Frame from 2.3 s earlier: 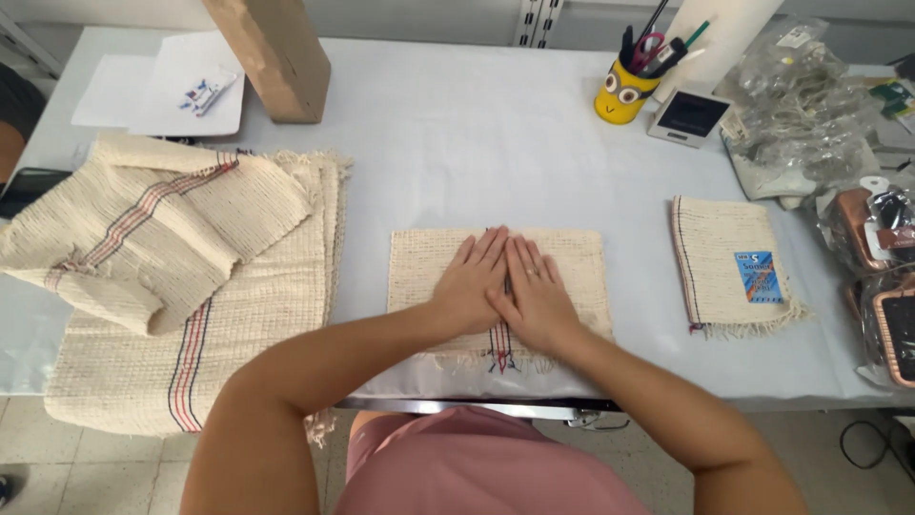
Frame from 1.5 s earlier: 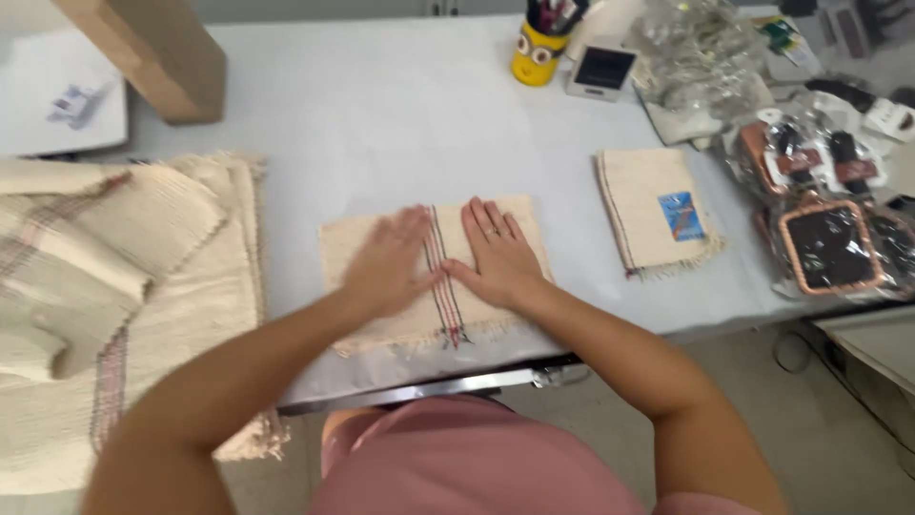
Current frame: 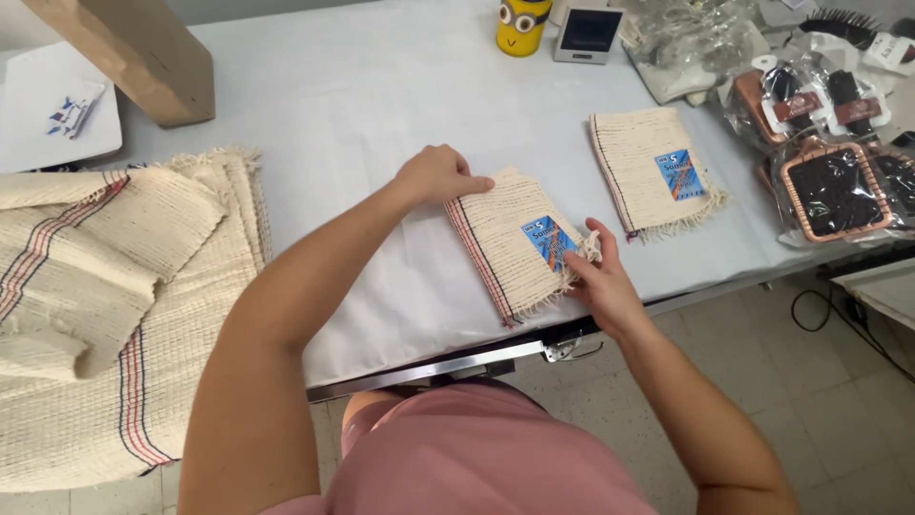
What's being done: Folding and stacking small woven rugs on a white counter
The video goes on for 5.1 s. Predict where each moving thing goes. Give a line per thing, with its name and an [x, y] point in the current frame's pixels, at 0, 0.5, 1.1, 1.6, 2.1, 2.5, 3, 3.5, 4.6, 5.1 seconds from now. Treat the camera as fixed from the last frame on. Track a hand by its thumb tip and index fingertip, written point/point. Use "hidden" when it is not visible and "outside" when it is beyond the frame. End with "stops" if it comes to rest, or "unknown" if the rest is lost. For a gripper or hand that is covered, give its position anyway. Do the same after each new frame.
cream woven rug with red stripe and blue label: [518, 243] [492, 235] [441, 209] [434, 214] [433, 207] [403, 199] [399, 190] [403, 194] [390, 188] [391, 191]
left hand: [496, 184]/[470, 187] [447, 197]/[440, 201] [438, 194]/[438, 173] [457, 283]/[447, 195] [424, 272]/[427, 191] [430, 259]/[423, 219] [415, 242]/[424, 226] [402, 245]/[425, 227] [438, 222]/[446, 191] [454, 211]/[446, 192]
right hand: [568, 254]/[592, 222] [544, 245]/[539, 210] [489, 237]/[487, 242] [475, 237]/[482, 241] [442, 174]/[441, 144] [458, 191]/[472, 178] [455, 190]/[464, 192] [458, 209]/[476, 213] [471, 222]/[462, 203] [483, 229]/[477, 199]

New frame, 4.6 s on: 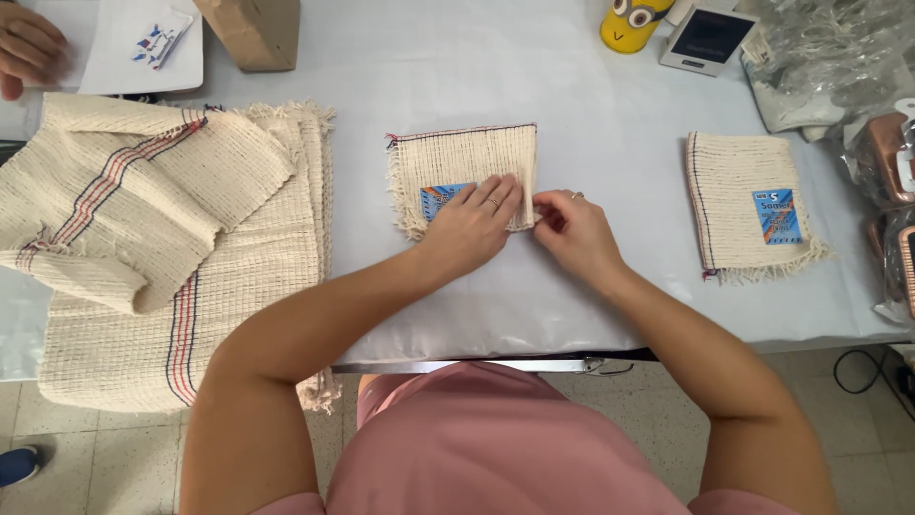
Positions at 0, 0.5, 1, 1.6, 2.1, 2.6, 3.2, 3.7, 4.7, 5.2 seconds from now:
cream woven rug with red stripe and blue label: [465, 179] [464, 182] [466, 181] [470, 184] [464, 185] [475, 185] [474, 177] [485, 183] [639, 166] [785, 197]
left hand: [505, 222]/[520, 191] [523, 213]/[518, 191] [526, 217]/[524, 197] [534, 226]/[543, 204] [522, 223]/[531, 212] [476, 216]/[433, 160] [477, 214]/[457, 148] [461, 154]/[449, 130] [600, 188]/[582, 149] [751, 212]/[728, 198]
right hand: [538, 227]/[533, 206] [550, 237]/[551, 205] [544, 231]/[541, 219] [551, 215]/[549, 214] [476, 168]/[487, 130] [488, 196]/[511, 137] [456, 180]/[482, 134] [512, 164]/[535, 138] [630, 171]/[637, 166] [794, 200]/[806, 187]

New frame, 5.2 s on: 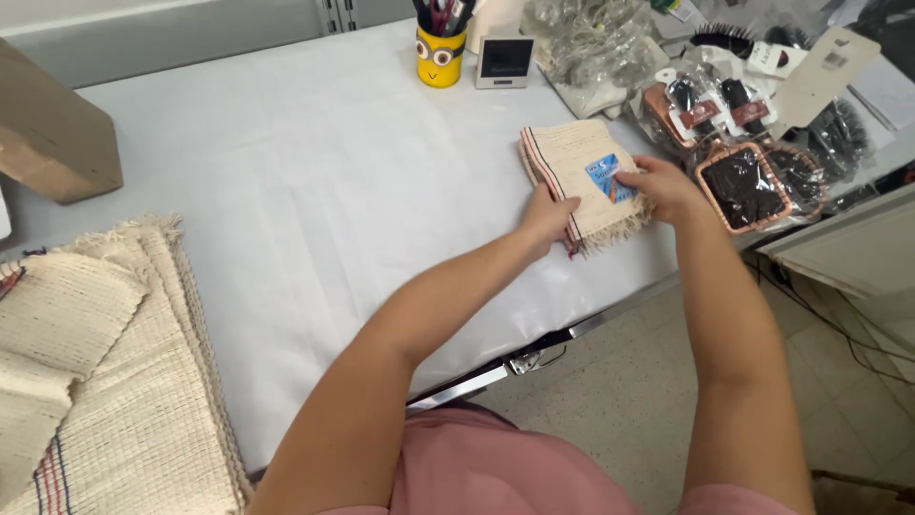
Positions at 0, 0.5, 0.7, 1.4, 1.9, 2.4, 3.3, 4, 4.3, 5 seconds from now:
cream woven rug with red stripe and blue label: [43, 336] [43, 336] [43, 336] outside [237, 310] [310, 158] [369, 228] [365, 223] [366, 220] [374, 219]
left hand: [586, 194]/[569, 187] [545, 210]/[536, 195] [520, 274]/[521, 248] outside [217, 221]/[187, 207] [3, 220]/outside [317, 213]/[271, 187] [237, 184]/[236, 172] [208, 185]/[214, 181] [312, 168]/[308, 139]
right hand: [612, 174]/[619, 161] [568, 158]/[586, 127] [516, 168]/[531, 140] [416, 200]/[403, 170] [312, 196]/[302, 196] outside [368, 198]/[381, 158] [347, 174]/[351, 138] [345, 172]/[349, 137] [362, 144]/[369, 105]

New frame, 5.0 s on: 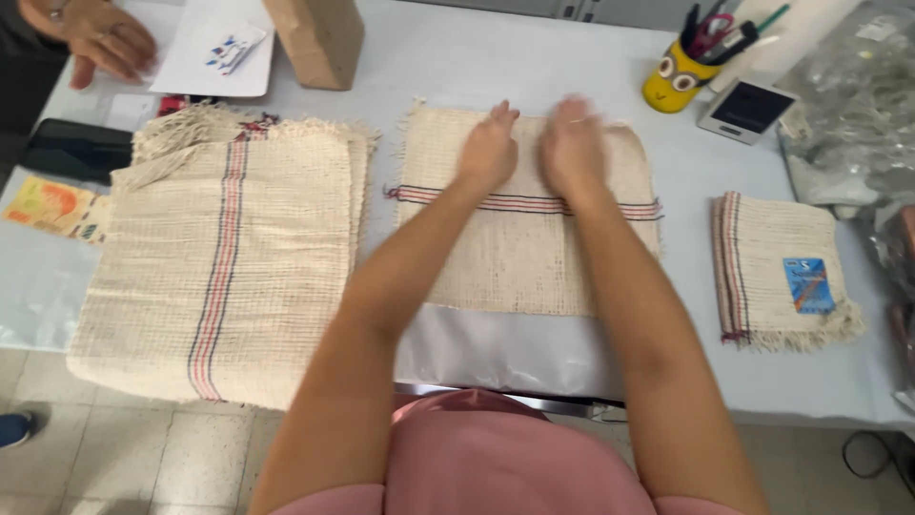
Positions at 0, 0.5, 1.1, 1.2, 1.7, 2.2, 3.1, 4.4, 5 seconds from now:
cream woven rug with red stripe and blue label: [526, 206] [529, 212] [536, 208] [534, 206] [531, 252] [529, 246] stops
left hand: [497, 135]/[507, 107] [457, 134]/[413, 96] [434, 115]/[429, 119] [421, 122]/[413, 130] [461, 174]/[474, 143] [486, 98]/[485, 111] [483, 123]/[470, 113] [551, 194]/[539, 147] [523, 317]/[546, 272]
right hand: [555, 132]/[579, 97] [607, 135]/[654, 113] [448, 301]/[443, 283] [473, 298]/[472, 282] [653, 226]/[675, 206] [638, 166]/[645, 160] [583, 135]/[604, 137] [618, 124]/[643, 133] [584, 330]/[578, 317]

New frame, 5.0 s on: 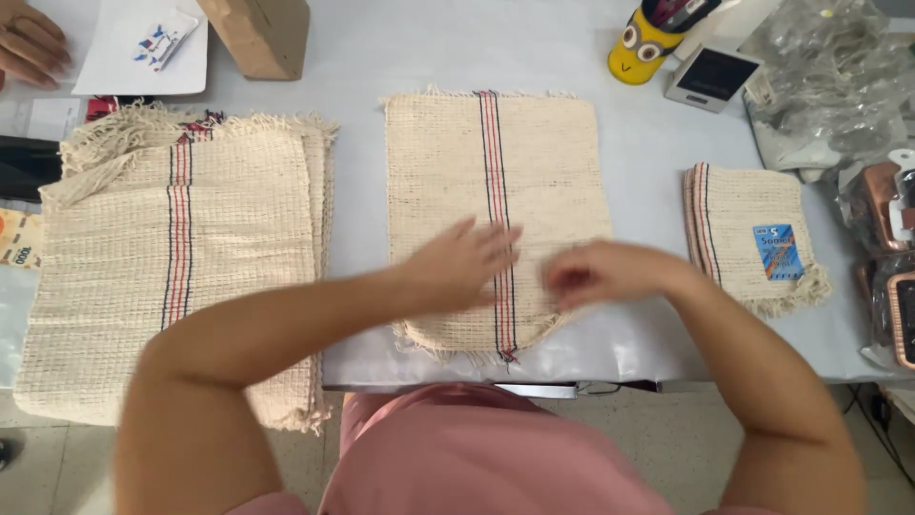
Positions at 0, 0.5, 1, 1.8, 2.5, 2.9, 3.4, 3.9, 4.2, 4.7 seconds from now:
cream woven rug with red stripe and blue label: [499, 222] [499, 213] [498, 286] [502, 227] [490, 220] [486, 221] [483, 224] [487, 219] stops
left hand: [500, 296]/[519, 249] [447, 325]/[453, 302] [391, 384]/[386, 377] [400, 171]/[391, 161] [389, 168]/[379, 151] [377, 177]/[362, 161] [470, 217]/[475, 181] [453, 200]/[415, 152] [473, 215]/[451, 164] [413, 180]/[404, 156]
right hand: [560, 303]/[553, 291] [587, 313]/[592, 304] [619, 401]/[624, 386] [586, 172]/[597, 162] [548, 211]/[554, 188] [461, 301]/[455, 274] [489, 230]/[489, 207] [529, 210]/[568, 164] [502, 222]/[525, 174] [397, 280]/[375, 253]

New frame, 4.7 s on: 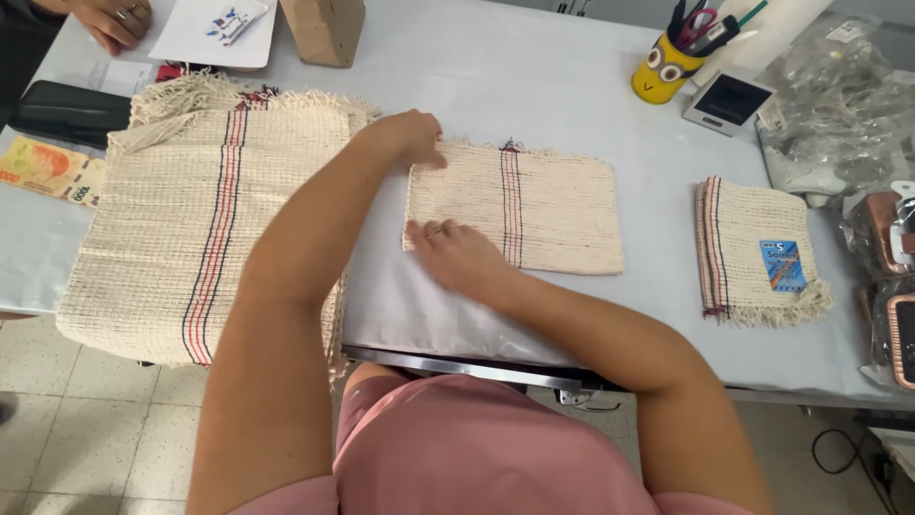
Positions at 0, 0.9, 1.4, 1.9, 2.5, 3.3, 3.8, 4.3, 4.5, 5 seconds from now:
cream woven rug with red stripe and blue label: [513, 209] [560, 220] [512, 233] [508, 233] [503, 234] [516, 231] [517, 235] [577, 98] [541, 197] [511, 257]
left hand: [444, 168]/[437, 147] [512, 227]/[502, 197] [479, 155]/[474, 108] [449, 299]/[438, 278] [444, 313]/[420, 312] [501, 303]/[497, 246] [500, 162]/[492, 131] [510, 71]/[515, 46] [477, 237]/[487, 214] [478, 263]/[480, 249]
right hand: [422, 253]/[405, 223] [643, 221]/[645, 220] [576, 157]/[591, 139] [503, 191]/[500, 188] [471, 144]/[467, 138] [554, 161]/[577, 133] [570, 158]/[584, 159] [687, 104]/[710, 87] [613, 271]/[615, 257] [570, 261]/[567, 257]

